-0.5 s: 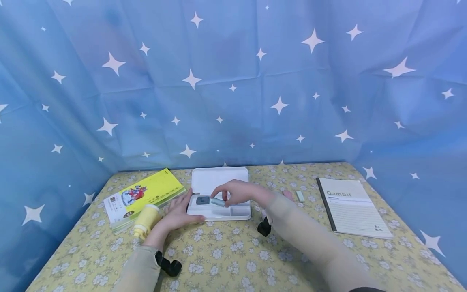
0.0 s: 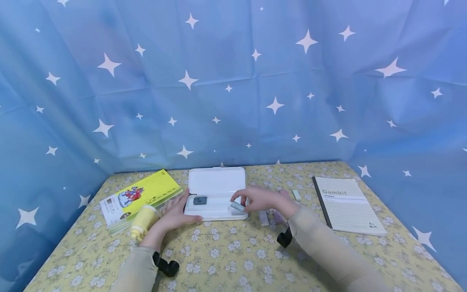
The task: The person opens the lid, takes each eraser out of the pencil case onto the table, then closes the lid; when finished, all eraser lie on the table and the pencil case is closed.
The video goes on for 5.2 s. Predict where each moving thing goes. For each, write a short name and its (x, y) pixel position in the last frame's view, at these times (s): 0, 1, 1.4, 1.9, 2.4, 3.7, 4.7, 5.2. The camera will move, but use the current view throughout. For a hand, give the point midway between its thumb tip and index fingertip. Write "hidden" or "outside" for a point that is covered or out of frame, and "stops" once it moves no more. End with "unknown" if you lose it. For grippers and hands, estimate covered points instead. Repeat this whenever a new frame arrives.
light blue eraser: (238, 207) (280, 205) (288, 205) (289, 209) stops
right hand: (242, 206) (285, 205) (293, 205) (295, 209) (295, 212) (281, 200) (214, 194) (207, 198)

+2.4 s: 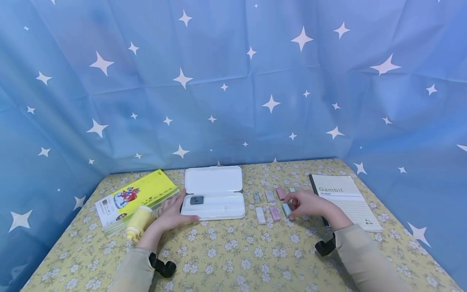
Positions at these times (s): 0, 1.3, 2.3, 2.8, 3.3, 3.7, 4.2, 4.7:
right hand: (292, 210) (277, 198) (211, 194) (204, 197) (201, 201) stops

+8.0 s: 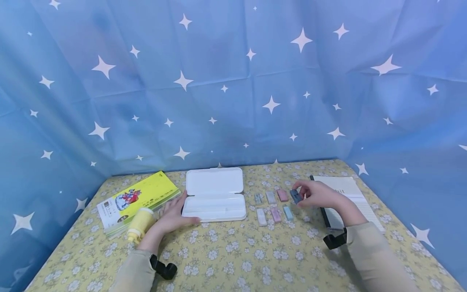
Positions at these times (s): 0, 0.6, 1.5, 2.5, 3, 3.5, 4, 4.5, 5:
dark blue-gray eraser: (296, 196) (298, 206) stops
right hand: (300, 198) (302, 207) (302, 211) (269, 183) (253, 168) (240, 166) (240, 166) (239, 166) (239, 171)

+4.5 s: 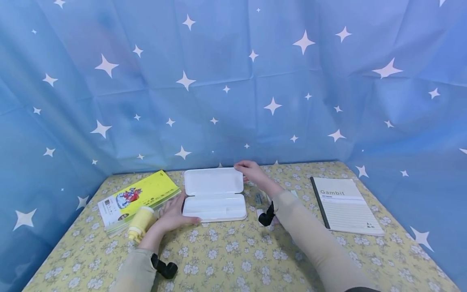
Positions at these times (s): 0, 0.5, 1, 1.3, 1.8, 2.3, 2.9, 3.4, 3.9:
white pencil case: (214, 196) (214, 199) (213, 204) stops
right hand: (240, 166) (240, 172) (241, 188) (241, 196) (240, 202) (240, 205) stops

